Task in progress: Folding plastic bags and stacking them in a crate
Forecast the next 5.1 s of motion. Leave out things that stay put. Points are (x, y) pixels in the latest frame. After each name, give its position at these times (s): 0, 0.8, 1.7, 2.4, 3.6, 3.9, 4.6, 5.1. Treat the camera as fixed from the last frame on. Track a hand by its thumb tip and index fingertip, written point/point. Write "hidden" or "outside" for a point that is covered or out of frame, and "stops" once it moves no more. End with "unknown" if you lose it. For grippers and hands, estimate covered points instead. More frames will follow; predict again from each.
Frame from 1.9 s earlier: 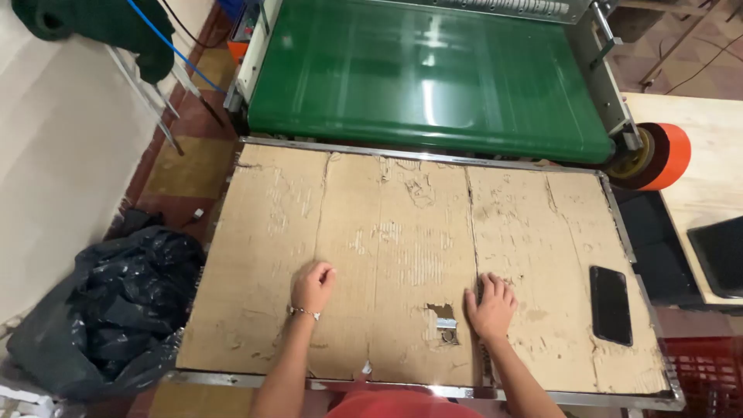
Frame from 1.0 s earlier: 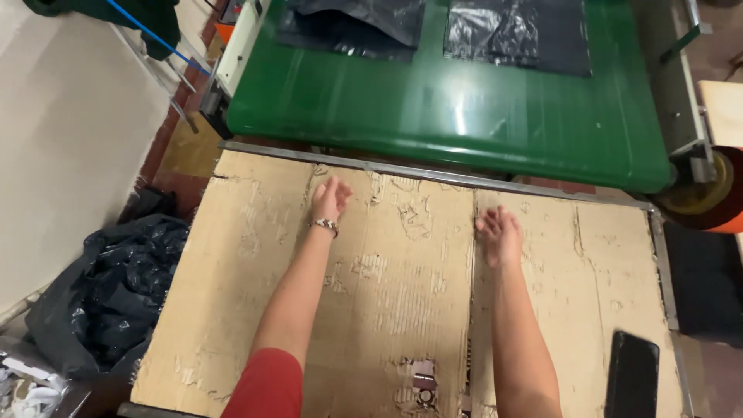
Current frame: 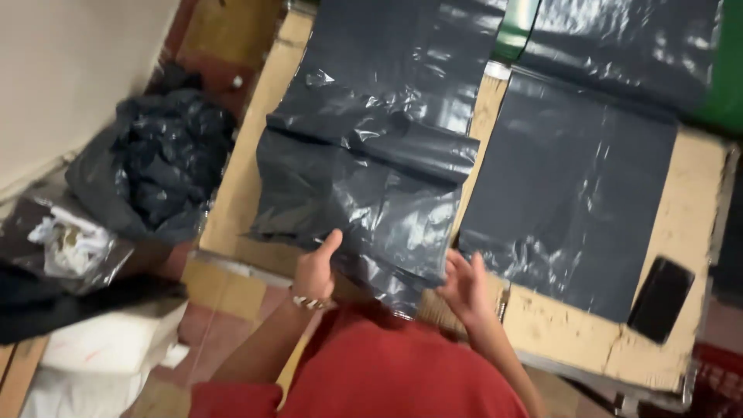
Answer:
black plastic bag: (377, 134) (364, 170) (351, 193) (298, 388) (385, 150) (386, 151) (400, 152) (372, 206)
left hand: (337, 239)/(338, 249) (378, 150)/(379, 151) (347, 303)/(337, 263) outside (405, 176)/(395, 140) (407, 174)/(399, 142) (311, 116)/(350, 122) (268, 193)/(275, 180)
right hand: (477, 257)/(442, 253) (419, 261)/(428, 243) (424, 248)/(443, 232) outside/(533, 410) (449, 112)/(476, 91) (437, 86)/(452, 85) (465, 126)/(474, 119) (467, 234)/(455, 214)

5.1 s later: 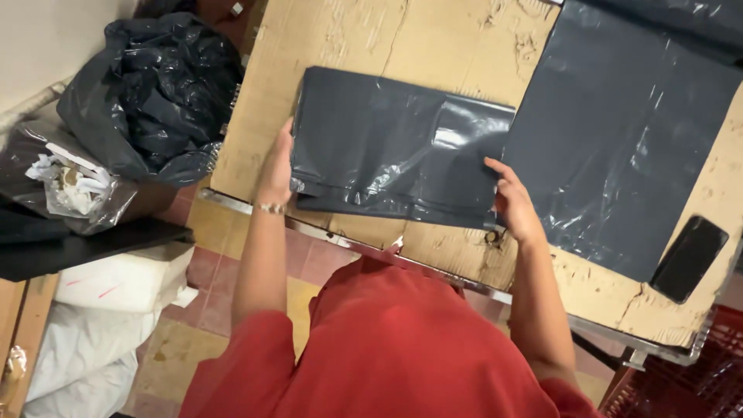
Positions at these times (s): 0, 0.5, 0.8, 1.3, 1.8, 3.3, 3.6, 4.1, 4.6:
black plastic bag: (401, 147) (405, 155) (403, 162) (423, 191) (446, 187) (397, 114) stops
black plastic bag: (627, 134) (627, 134) (627, 134) (627, 134) (627, 134) (615, 141) (626, 148) (650, 164) (681, 211)
left hand: (284, 131)/(291, 117) (297, 179)/(310, 177) (324, 208)/(314, 196) (399, 222)/(389, 216) (407, 146)/(385, 135) (514, 227)/(532, 192) (518, 244)/(535, 192) (506, 238)/(499, 242) (592, 233)/(617, 228)
right hand: (498, 184)/(486, 162) (496, 209)/(484, 194) (476, 230)/(471, 215) (389, 266)/(378, 241) (453, 218)/(440, 218) (608, 225)/(652, 233) (651, 210)/(651, 206) (668, 269)/(668, 262) outside

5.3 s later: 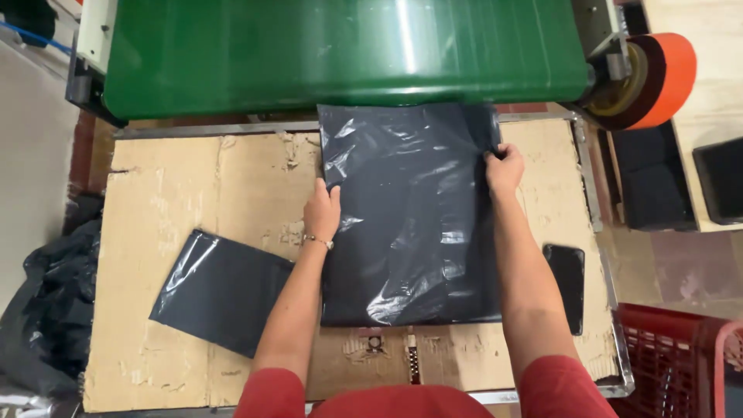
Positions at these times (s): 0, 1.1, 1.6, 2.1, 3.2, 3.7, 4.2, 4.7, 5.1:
black plastic bag: (411, 215) (420, 267) (420, 270) (460, 284) (246, 284) (264, 281) (363, 391) outside outside
left hand: (337, 188)/(322, 180) (299, 207)/(335, 214) (373, 330)/(363, 326) (419, 236)/(414, 253) (178, 277)/(163, 289) (222, 263)/(196, 256) outside (479, 414)/(474, 394) (445, 383)/(444, 373)
right hand: (486, 153)/(493, 149) (508, 307)/(496, 304) (412, 349)/(406, 308) (491, 333)/(483, 326) (291, 308)/(296, 289) (291, 303)/(314, 270) (404, 392)/(393, 347) outside outside

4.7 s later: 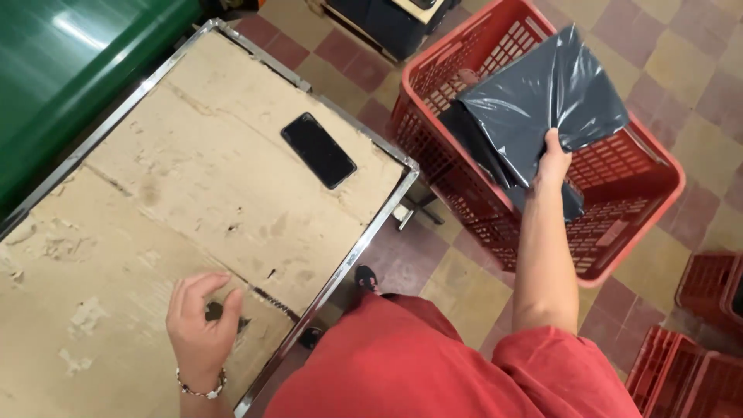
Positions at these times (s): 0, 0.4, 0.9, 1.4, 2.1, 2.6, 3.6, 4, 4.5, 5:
black plastic bag: (543, 107) (510, 122) (441, 186) hidden hidden hidden hidden hidden hidden hidden
black plastic bag: hidden hidden hidden hidden outside outside (84, 176) stops
left hand: (238, 288)/(225, 280) (235, 292)/(231, 286) (157, 363)/(148, 363) (80, 396)/(83, 393) outside outside (59, 395)/(50, 397) outside outside outside
right hand: (552, 128)/(554, 126) (519, 141)/(536, 144) unknown

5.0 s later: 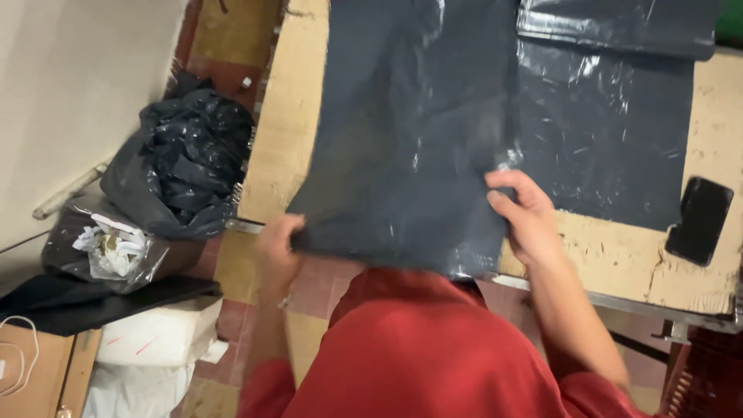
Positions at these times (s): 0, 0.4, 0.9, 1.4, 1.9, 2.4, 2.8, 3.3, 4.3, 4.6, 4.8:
black plastic bag: (412, 139) (415, 180) (408, 114) (415, 112) (409, 144) (408, 157) (405, 158) (422, 179) (373, 133) stops
black plastic bag: (609, 110) (609, 110) (609, 110) (609, 110) (609, 110) (609, 110) (609, 110) (609, 110) (665, 86) (668, 79) (679, 72)
left hand: (312, 241)/(304, 224) (244, 278)/(251, 266) (340, 78)/(332, 78) (347, 71)/(323, 57) (305, 107)/(344, 115) (398, 137)/(385, 110) (374, 203)/(354, 159) (398, 198)/(396, 204) (486, 174)/(494, 147) (516, 194)/(528, 169) (517, 206)/(529, 168)
right hand: (493, 200)/(492, 176) (600, 256)/(590, 232) (479, 65)/(485, 64) (457, 48)/(474, 2) (480, 139)/(480, 141) (404, 157)/(411, 122) (439, 136)/(459, 105) (403, 251)/(399, 238) (632, 175)/(667, 165) (626, 169)/(678, 163) (636, 170)/(656, 171)

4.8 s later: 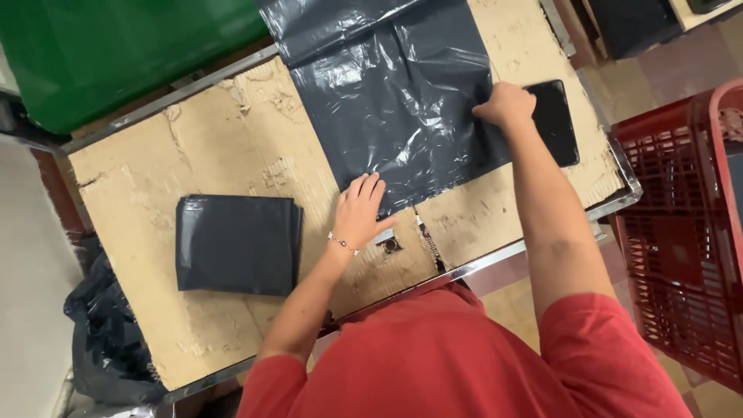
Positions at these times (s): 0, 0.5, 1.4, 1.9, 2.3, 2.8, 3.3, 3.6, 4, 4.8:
black plastic bag: (389, 95) (389, 103) (391, 185) (374, 115) (368, 108) (365, 101) (387, 176) (385, 186) (378, 195) (445, 180)
left hand: (395, 221)/(381, 184) (374, 204)/(366, 199) (220, 118)/(256, 105) (304, 131)/(295, 138) (348, 130)/(317, 108) (350, 135)/(358, 125) (306, 154)/(321, 155) (339, 198)/(318, 183) (372, 252)/(365, 255) (427, 161)/(408, 161)
right hand: (477, 114)/(496, 101) (505, 82)/(522, 32) (533, 63)/(559, 45) (433, 32)/(446, 23) (420, 41)/(443, 12) (428, 35)/outside (487, 173)/(492, 170) (506, 176)/(502, 177) (469, 213)/(452, 185) (500, 215)/(479, 216)

